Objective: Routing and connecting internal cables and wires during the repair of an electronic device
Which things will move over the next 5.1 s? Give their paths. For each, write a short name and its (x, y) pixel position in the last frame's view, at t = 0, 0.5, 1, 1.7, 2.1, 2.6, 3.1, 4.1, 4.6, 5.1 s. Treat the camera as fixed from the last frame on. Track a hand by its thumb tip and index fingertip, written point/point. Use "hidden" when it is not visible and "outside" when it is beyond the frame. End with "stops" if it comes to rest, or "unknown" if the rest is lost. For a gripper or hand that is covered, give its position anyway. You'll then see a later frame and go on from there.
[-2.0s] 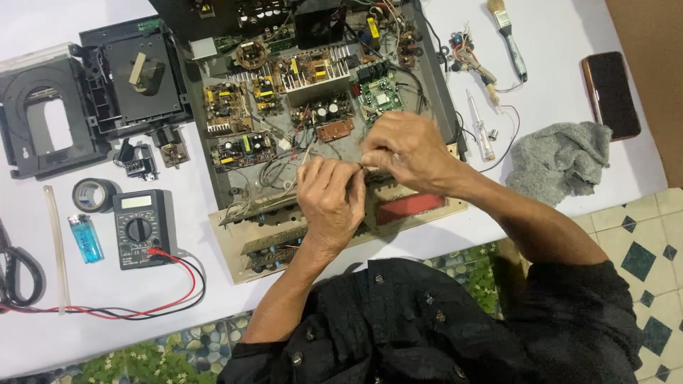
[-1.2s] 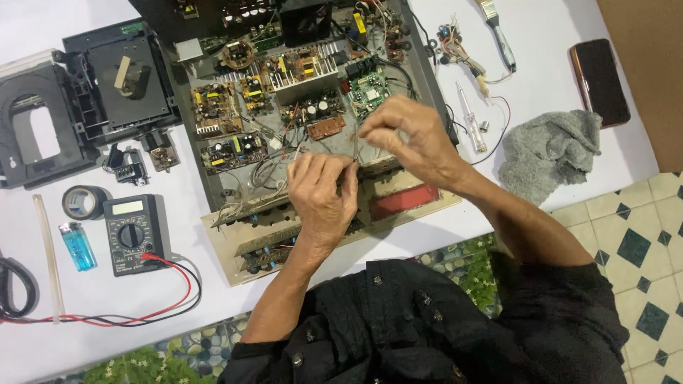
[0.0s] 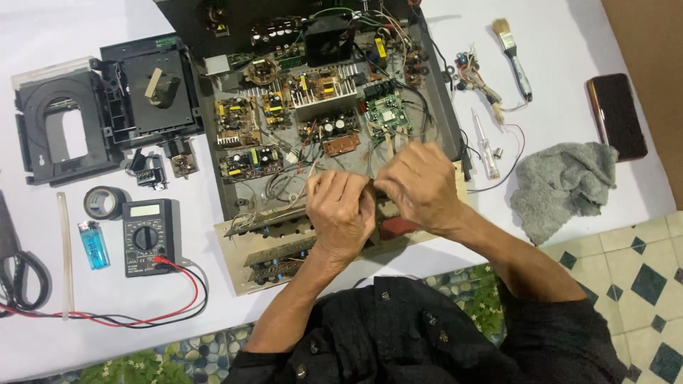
thin grey wire: (372, 181) (374, 180) (375, 177) (372, 169) (374, 177) (369, 168) (374, 178) stops
right hand: (375, 178)/(387, 181) (378, 173)/(381, 178) (377, 167)/(379, 172) (381, 160)/(379, 158) (374, 168)/(385, 173) (388, 155)/(383, 154) (374, 171)/(378, 170) (378, 167)/(383, 177) (376, 165)/(383, 168) (377, 156)/(385, 167)

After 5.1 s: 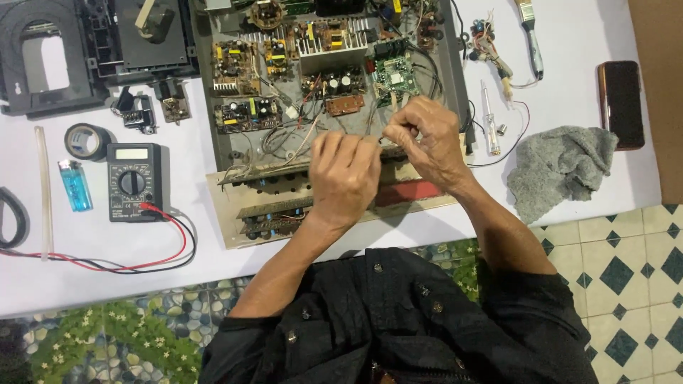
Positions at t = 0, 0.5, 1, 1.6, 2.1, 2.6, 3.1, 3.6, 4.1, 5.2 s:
off-white cable: (305, 141) (305, 141) (305, 141) (305, 141) (261, 160) (253, 124) (281, 113) (301, 107) (316, 108) (337, 109)
thin grey wire: (381, 139) (372, 140) (366, 142) (361, 147) hidden hidden hidden hidden hidden hidden
left hand: (375, 142)/(373, 143) (295, 138)/(290, 136) (306, 133)/(300, 133) (261, 126)/(263, 135) (208, 156)/(214, 154) (211, 163)/(214, 165) (277, 127)/(277, 116) (306, 111)/(307, 106) (317, 116)/(325, 113) (330, 113)/(336, 113)
right hand: (385, 120)/(392, 133) (373, 123)/(386, 132) (366, 125)/(379, 134) (361, 138)/(370, 144) (278, 154)/(280, 144) (292, 107)/(292, 111) (308, 117)/(306, 119) (316, 126)/(310, 128) (322, 108)/(321, 104) (341, 110)/(340, 114)

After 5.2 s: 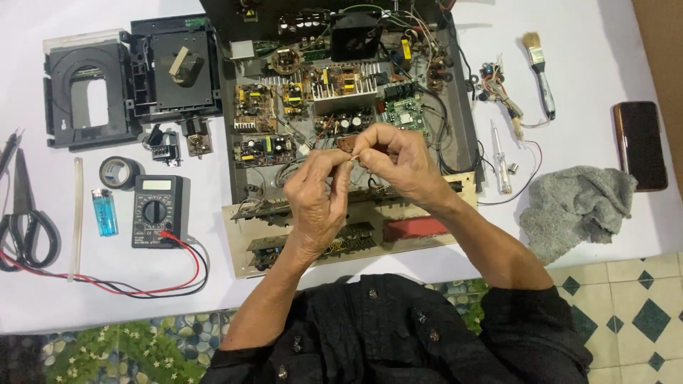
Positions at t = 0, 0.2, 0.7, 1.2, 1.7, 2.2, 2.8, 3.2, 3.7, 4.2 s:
clear tester screwdriver: (499, 159) (499, 159) (499, 159) (498, 145) (497, 133) (556, 127) (376, 168) (375, 168) (376, 164) hidden
off-white cable: (353, 157) (357, 158) (360, 160) (367, 159) (371, 161) (365, 163) (362, 162) stops
left hand: (347, 157)/(353, 158) (352, 161)/(355, 159) (355, 163)/(359, 164) (357, 163)/(361, 167) (360, 165)/(364, 167) (358, 171)/(359, 168) (360, 163)/(361, 170) (359, 163)/(358, 170) (359, 165)/(363, 167) (355, 165)/(363, 167)
right hand: (358, 154)/(357, 157) (364, 152)/(358, 157) (373, 147)/(367, 151) (496, 130)/(496, 119) (500, 147)/(507, 148) (558, 128)/(562, 123) (389, 169)/(371, 141) (384, 172)/(367, 149) (387, 164)/(368, 144) (385, 160)/(361, 142)

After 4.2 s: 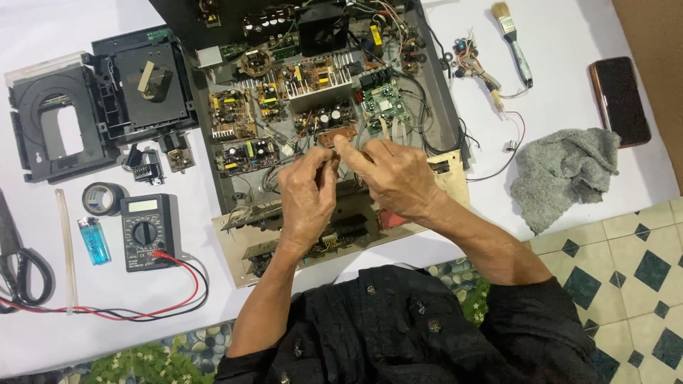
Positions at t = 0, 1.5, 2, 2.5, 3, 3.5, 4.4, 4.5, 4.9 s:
clear tester screwdriver: hidden (346, 150) (349, 154) (353, 158) (356, 162) (343, 145) (351, 147) (347, 144) (348, 151)
left hand: (332, 160)/(340, 161) (327, 154)/(333, 152) (329, 159)/(333, 154) (328, 159)/(331, 155) (326, 156)/(332, 155) (326, 156)/(330, 154) (321, 157)/(329, 156) (323, 158)/(327, 156) (317, 156)/(324, 151)
right hand: (362, 151)/(335, 136) (355, 151)/(333, 139) (359, 140)/(331, 129) (368, 137)/(347, 136) (359, 161)/(351, 169) (351, 145)/(338, 141) (372, 129)/(347, 137) (365, 137)/(356, 144) (360, 149)/(350, 147)

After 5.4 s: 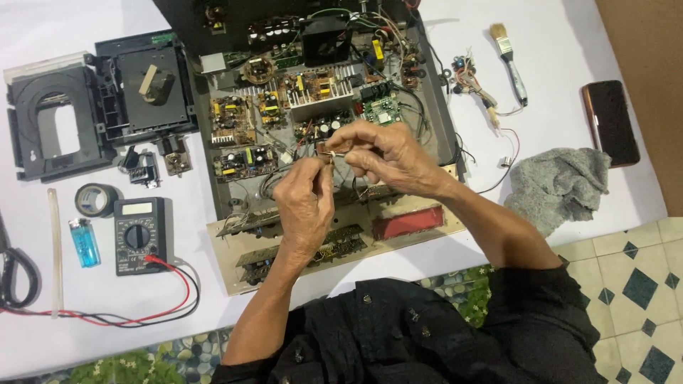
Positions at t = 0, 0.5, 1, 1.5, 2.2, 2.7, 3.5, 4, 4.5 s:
clear tester screwdriver: (343, 155) (411, 95) (347, 155) (371, 150) (363, 151) (351, 162) (349, 164) (351, 143) (349, 150)
off-white cable: (332, 158) (337, 156) (336, 160) (344, 167) (343, 164) (340, 167) (336, 164) (337, 155) (333, 154)
right hand: (346, 154)/(332, 144) (411, 95)/(405, 68) (344, 155)/(338, 153) (356, 167)/(351, 163) (356, 154)/(360, 155) (355, 161)/(355, 162) (345, 148)/(356, 149) (342, 143)/(354, 143) (391, 125)/(375, 141)

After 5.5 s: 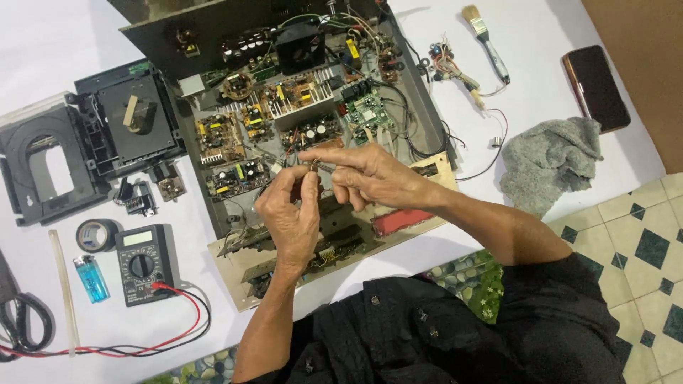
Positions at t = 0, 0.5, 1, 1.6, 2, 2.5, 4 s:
clear tester screwdriver: (329, 167) (327, 166) (325, 165) (328, 161) (329, 159) (341, 179) hidden
off-white cable: (312, 165) (311, 173) (310, 167) (314, 167) (320, 166) (325, 181) (306, 164)
right hand: (334, 175)/(307, 154) (336, 167)/(301, 152) (331, 171)/(319, 157) (330, 154)/(312, 148) (349, 152)/(350, 157) (345, 178)/(336, 179) (325, 147)/(304, 142)

